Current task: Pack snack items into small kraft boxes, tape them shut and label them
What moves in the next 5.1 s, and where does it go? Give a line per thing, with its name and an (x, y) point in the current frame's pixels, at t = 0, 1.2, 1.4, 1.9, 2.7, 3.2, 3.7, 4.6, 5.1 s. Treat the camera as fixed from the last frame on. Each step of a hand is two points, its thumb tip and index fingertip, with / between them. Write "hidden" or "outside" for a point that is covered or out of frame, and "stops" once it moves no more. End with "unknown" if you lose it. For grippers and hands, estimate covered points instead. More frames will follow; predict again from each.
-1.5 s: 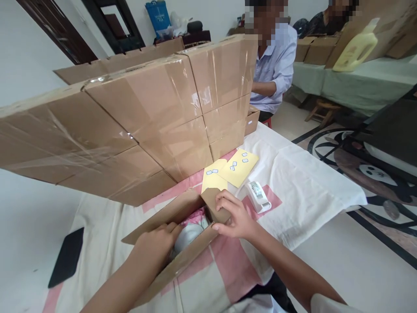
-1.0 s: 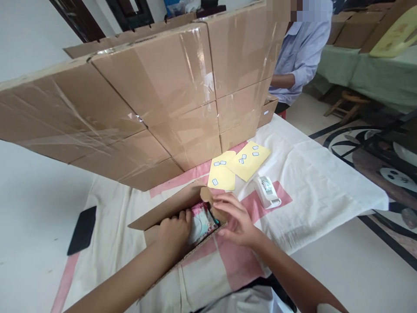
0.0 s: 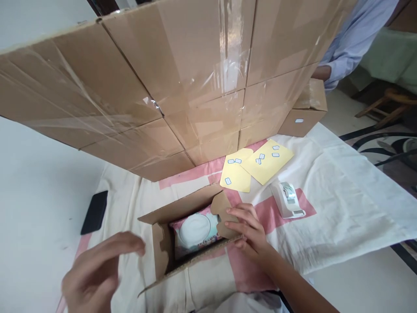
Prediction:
strip of clear tape: hidden hidden hidden hidden hidden hidden hidden (305, 219) (309, 258)
left hand: (139, 266)/(155, 242) (278, 276)/(287, 256) (299, 227)/(292, 191) (298, 216)/(289, 181) (299, 218)/(289, 182) (297, 219)/(288, 183) (301, 217)/(289, 182) (297, 216)/(289, 182) (302, 247)/(307, 214)
right hand: (237, 247)/(226, 224) (314, 204)/(305, 208) (305, 203)/(299, 210) (298, 203)/(309, 213) (305, 216)/(312, 231) (305, 220)/(310, 234) (299, 216)/(315, 236) (303, 220)/(309, 234) (311, 265)/(304, 267)

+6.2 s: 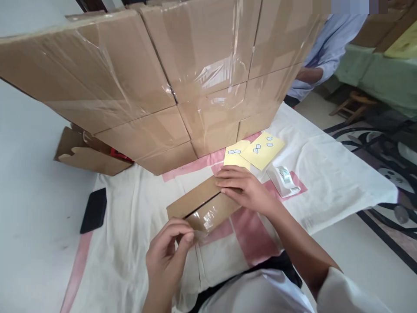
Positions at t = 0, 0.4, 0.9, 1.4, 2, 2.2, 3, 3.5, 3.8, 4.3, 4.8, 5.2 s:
small kraft box: (202, 209) (205, 211) (206, 211) (205, 210) (206, 208) (206, 208) (209, 205) (212, 203) (213, 201) (213, 198) stops
strip of clear tape: (199, 235) (216, 203) (219, 201) (223, 200) (228, 194) (228, 194) (226, 190) (225, 189) (226, 188) (226, 190) (225, 189) (222, 188)
left hand: (191, 230)/(191, 235) (209, 198)/(209, 204) (210, 197)/(210, 203) (216, 194)/(216, 200) (219, 194)/(217, 198) (221, 196)/(220, 197) (219, 193)/(213, 190) (220, 195)/(212, 190) (221, 195)/(214, 190) (222, 201)/(221, 196) (220, 197)/(218, 193) (220, 196)/(213, 188)
right hand: (222, 189)/(212, 185) (230, 188)/(217, 187) (234, 192)/(225, 188) (237, 192)/(230, 193) (236, 188)/(231, 192) (236, 188)/(231, 192) (236, 187)/(231, 191) (237, 187)/(230, 190) (236, 186)/(231, 190) (237, 186)/(231, 190) (237, 186)/(234, 194) (237, 186)/(231, 191)

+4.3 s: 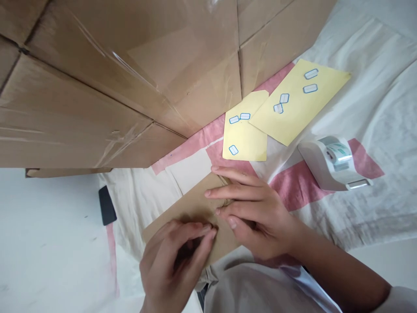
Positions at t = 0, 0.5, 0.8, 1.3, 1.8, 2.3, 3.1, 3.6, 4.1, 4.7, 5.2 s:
small kraft box: (199, 219) (203, 220) (199, 219) (206, 222) (208, 230) (203, 247) (197, 232) (154, 254) stops
strip of clear tape: (210, 223) (208, 221) (203, 216) (206, 218) (208, 221) (209, 227) (182, 213) stops
yellow label sheet: (244, 130) (244, 130) (244, 130) (244, 130) (244, 130) (244, 130) (244, 130) (244, 130) (240, 135) (267, 98) (266, 125)
blue-bordered white label: (245, 116) (245, 116) (245, 116) (245, 116) (245, 116) (245, 116) (245, 116) (245, 116) (245, 116) (262, 59) (284, 87)
left hand: (208, 231)/(203, 230) (206, 223)/(199, 222) (207, 219)/(193, 208) unknown
right hand: (229, 214)/(218, 225) (230, 214)/(225, 229) (230, 214)/(218, 224) (230, 213)/(215, 221) (232, 214)/(224, 229) (231, 217)/(225, 231) (262, 204)/(248, 202) (304, 126)/(291, 127) (257, 152)/(259, 126) (287, 132)/(332, 60) (308, 116)/(281, 109)

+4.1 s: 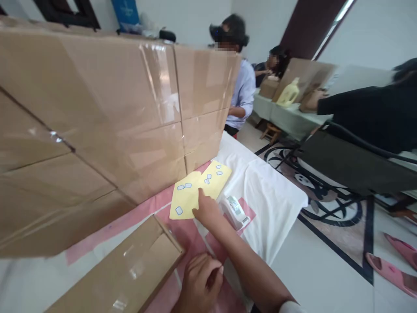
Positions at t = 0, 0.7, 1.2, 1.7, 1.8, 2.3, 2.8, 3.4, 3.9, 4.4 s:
yellow label sheet: (186, 197) (197, 176) (197, 189) (194, 185) (195, 186) (201, 191) (206, 188) (210, 192) (212, 204) (210, 207)
blue-bordered white label: (188, 185) (194, 161) (205, 173) (194, 192) (194, 194) (198, 197) (203, 199) (205, 201) (205, 204) (199, 201)
left hand: (217, 265)/(221, 273) (217, 261)/(218, 268) (218, 268)/(222, 274) (208, 201)/(193, 186) (207, 202)/(191, 186) (201, 205)/(199, 193) (204, 204)/(201, 192) (204, 207)/(203, 197) (201, 208)/(203, 198) (195, 205)/(198, 198)
right hand: (197, 209)/(197, 191) (207, 192)/(217, 166) (212, 185)/(204, 182) (206, 201)/(210, 208) (205, 200)/(206, 207) (206, 197)/(201, 204) (208, 193)/(202, 199) (206, 195)/(208, 202) (208, 198)/(206, 201) (209, 197)/(206, 198)

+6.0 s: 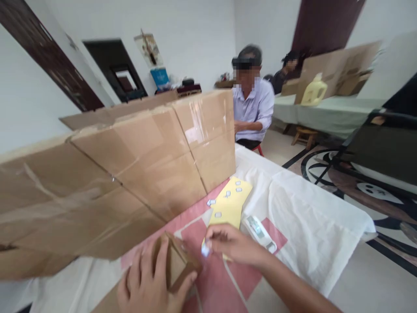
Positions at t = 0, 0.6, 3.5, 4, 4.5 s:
small kraft box: (156, 278) (140, 296) hidden hidden (259, 209)
blue-bordered white label: (206, 249) (187, 276) hidden hidden hidden
left hand: (186, 266)/(164, 241) outside/(164, 262) unknown
right hand: (204, 244)/(209, 250) (188, 278)/(187, 281) unknown

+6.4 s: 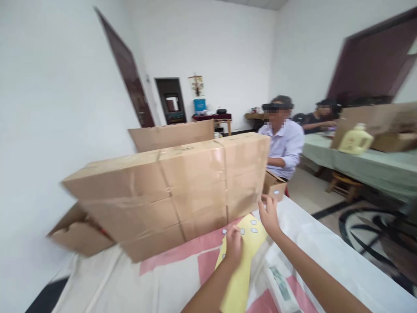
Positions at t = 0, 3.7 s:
left hand: (240, 230)/(244, 240) (119, 303)/(117, 264)
right hand: (261, 201)/(260, 197) outside

